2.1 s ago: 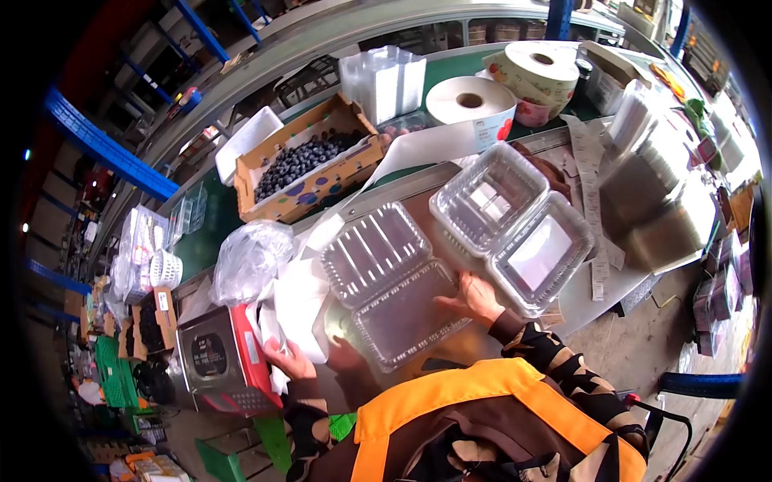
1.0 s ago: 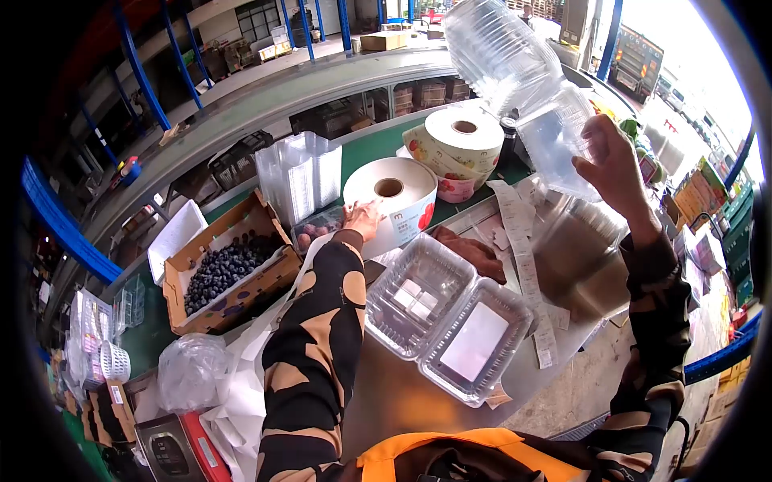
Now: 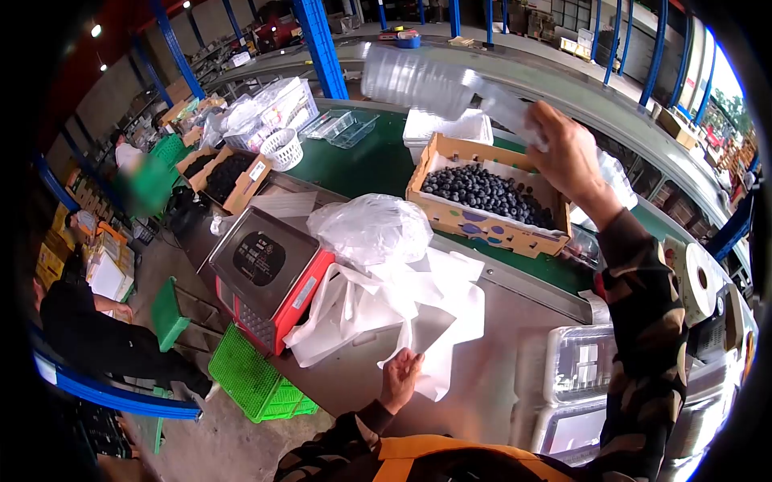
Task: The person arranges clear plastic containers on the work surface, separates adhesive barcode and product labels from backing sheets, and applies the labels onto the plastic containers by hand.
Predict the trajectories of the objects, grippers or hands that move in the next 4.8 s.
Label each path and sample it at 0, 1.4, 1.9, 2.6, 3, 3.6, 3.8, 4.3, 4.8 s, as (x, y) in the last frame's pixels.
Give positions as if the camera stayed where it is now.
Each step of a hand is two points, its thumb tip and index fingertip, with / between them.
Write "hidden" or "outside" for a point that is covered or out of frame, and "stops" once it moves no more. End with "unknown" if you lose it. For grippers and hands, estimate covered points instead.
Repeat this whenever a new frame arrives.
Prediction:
unlabelled clear clamshell container: (452, 94) (338, 187) stops
white label backing paper: (392, 307) (379, 383) (442, 358) (409, 431) (484, 393) (522, 400) (487, 424) (547, 331) (537, 407)
translucent plastic bag: (372, 229) (372, 229) (372, 229) (372, 229) (372, 229) (404, 264) (397, 321) (368, 297) (395, 299)
left hand: (421, 356)/(412, 369) (424, 372)/(413, 353) (436, 420)/(428, 363) (424, 445)/(426, 440) (454, 419)/(462, 403) (357, 187)/(349, 205) (336, 237)/(350, 228) (296, 244)/(294, 231) (391, 356)/(374, 327)
right hand: (539, 145)/(535, 122) (407, 354)/(405, 347) (465, 325)/(462, 310) (427, 406)/(397, 396) (506, 388)/(487, 367) (535, 408)/(536, 370) (501, 428)/(488, 394) (577, 321)/(547, 299) (560, 403)/(538, 398)

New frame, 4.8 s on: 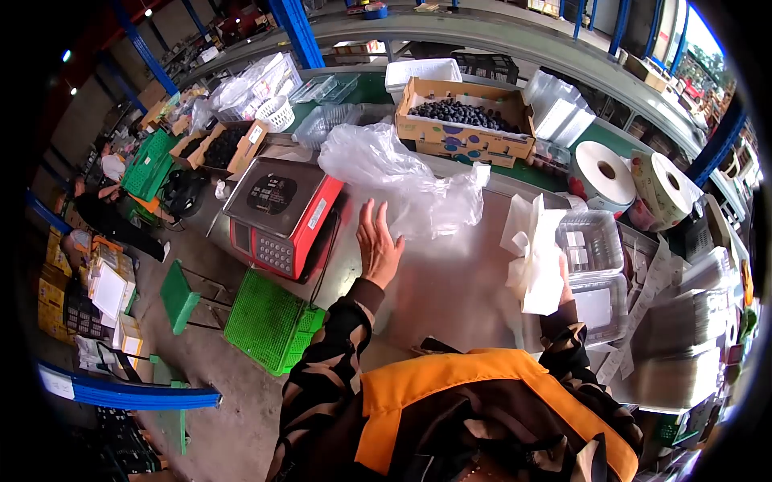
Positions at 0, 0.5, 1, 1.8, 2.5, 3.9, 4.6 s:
white label backing paper: (534, 253) (555, 225) (527, 135) (431, 211) (450, 179) hidden hidden
translucent plastic bag: (398, 181) (408, 204) (316, 171) (388, 210) (399, 239) (266, 316) (238, 315)
left hand: (401, 237)/(384, 203) (396, 259)/(388, 255) (261, 82)/(284, 94) (428, 371)/(444, 336) (328, 392)/(321, 369) (221, 282)/(208, 283) (557, 296)/(538, 281)
right hand: (552, 246)/(532, 245) (538, 241)/(514, 212) (546, 117)/(544, 106) (449, 240)/(448, 219) (402, 272)/(388, 258) (549, 362)/(553, 356) (618, 286)/(620, 289)

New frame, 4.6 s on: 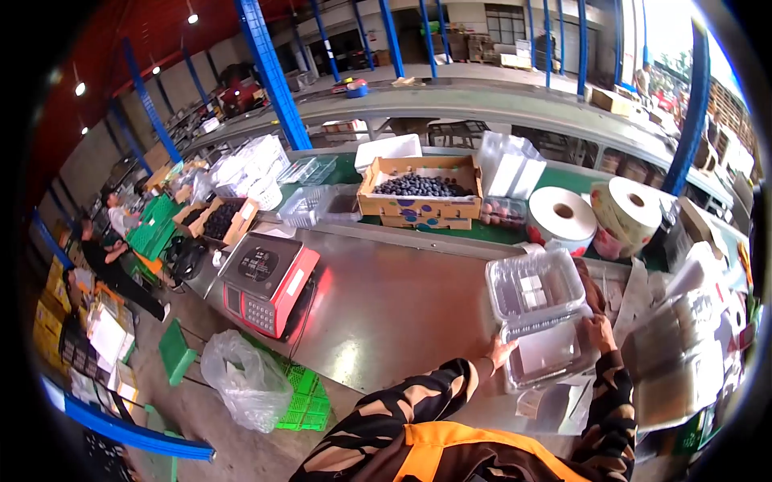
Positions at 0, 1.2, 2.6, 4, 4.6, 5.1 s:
short stack of open clamshell containers: (543, 316) (417, 251) (434, 286) (305, 188) hidden hidden
clear clamshell with tomato label: (306, 170) (306, 170) (295, 127) hidden (694, 357) (700, 348)
left hand: (519, 340)/(503, 330) (316, 229)/(313, 222) (253, 134)/(253, 127) unknown
right hand: (585, 319)/(590, 321) (473, 286)/(473, 287) (477, 324)/(477, 327) unknown

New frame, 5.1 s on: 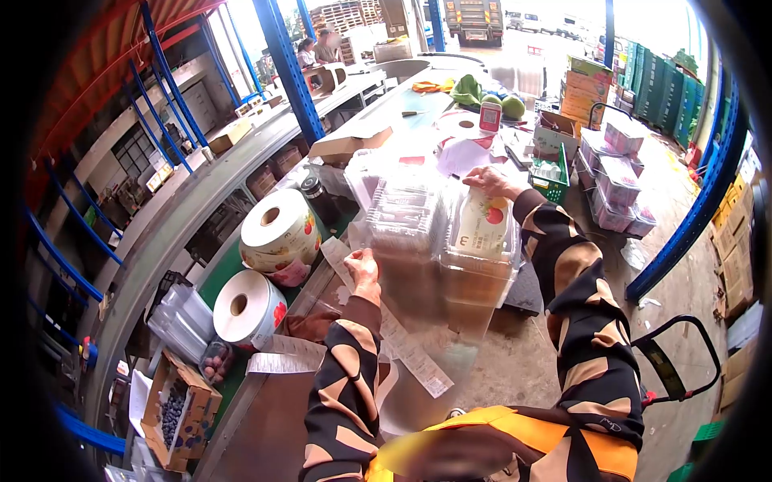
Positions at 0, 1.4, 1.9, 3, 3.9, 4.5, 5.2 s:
clear clamshell with tomato label: (443, 223) (453, 237) (367, 295) hidden hidden hidden outside
tall stack of clear clamshell containers: (437, 265) (456, 262) (391, 288) outside outside stops
curled barcode label strip: (386, 386) (386, 386) hidden (385, 409) (307, 424) (291, 427) (277, 450)
barcode label strip: (296, 355) (296, 355) (296, 355) (296, 355) (296, 355) (287, 377) (273, 431)
left hand: (367, 248)/(360, 252) (425, 295)/(437, 295) (370, 345)/(385, 337) outside (250, 422)/(249, 408) (251, 435)/(250, 423) (250, 446)/(237, 436)
right hand: (463, 181)/(468, 180) (535, 194)/(530, 199) (475, 255)/(454, 276) (322, 355)/(331, 338) (301, 419)/(290, 420) (277, 376)/(280, 365) (254, 432)/(249, 428)

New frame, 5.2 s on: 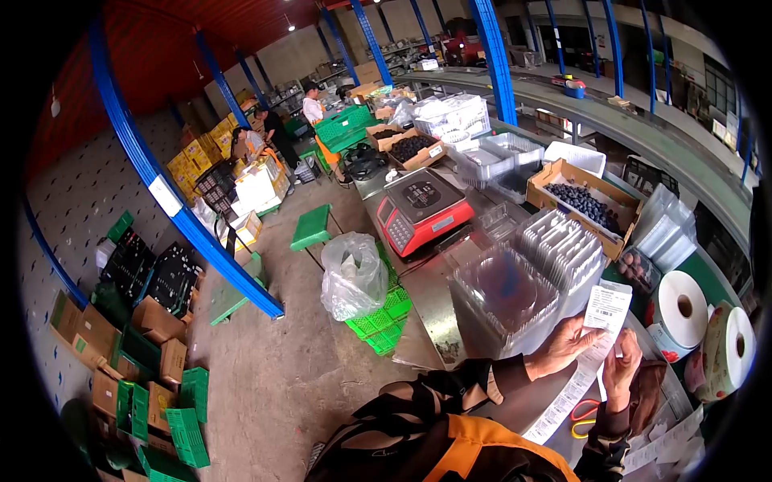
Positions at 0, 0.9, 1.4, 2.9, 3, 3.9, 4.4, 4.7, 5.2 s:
clear clamshell with tomato label: (480, 235) (480, 235) (480, 235) (480, 235) (480, 235) (492, 246) (519, 163) (526, 257) (526, 257)
curled barcode label strip: (585, 361) (315, 235) (375, 275) (407, 253) (407, 252) (314, 302) (385, 237) (428, 238) (477, 203)
barcode label strip: (607, 368) (288, 250) (344, 264) (430, 254) (431, 253) hidden hidden hidden hidden
left hand: (598, 336)/(608, 321) (281, 195)/(282, 189) (353, 276)/(361, 268) (394, 309)/(406, 310) (396, 308)/(405, 309) (283, 268)/(273, 260) (376, 222)/(380, 230) (425, 220)/(434, 222) (485, 178)/(499, 179)
right hand: (606, 341)/(612, 336) (402, 366)/(409, 350) (370, 266)/(372, 260) (527, 67)/(535, 86) (523, 70)/(532, 87) (443, 263)/(445, 264) (481, 198)/(484, 202) (491, 287)/(492, 293) (469, 325)/(462, 337)

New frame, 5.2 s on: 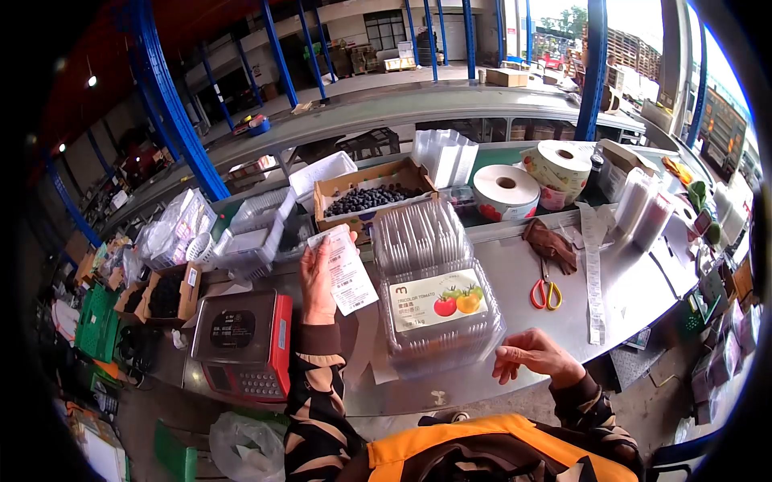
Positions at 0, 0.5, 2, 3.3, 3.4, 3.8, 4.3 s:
curled barcode label strip: (345, 271) (343, 286) (370, 246) (345, 313) (348, 316) (333, 312) (339, 301)
single white barcode sticker: hidden hidden (356, 236) (413, 219) (413, 219) (421, 220) (420, 221)
left hand: (330, 240)/(342, 230) (325, 266)/(332, 254) (361, 247)/(365, 236) (353, 321)/(358, 320) (365, 335)/(368, 335) (362, 334)/(352, 323) (354, 327)/(341, 313)
right hand: (500, 344)/(496, 360) (370, 307)/(376, 290) (392, 241)/(400, 230) (439, 217)/(445, 207) (446, 251)/(445, 237) (447, 330)/(432, 323) (441, 346)/(410, 339)

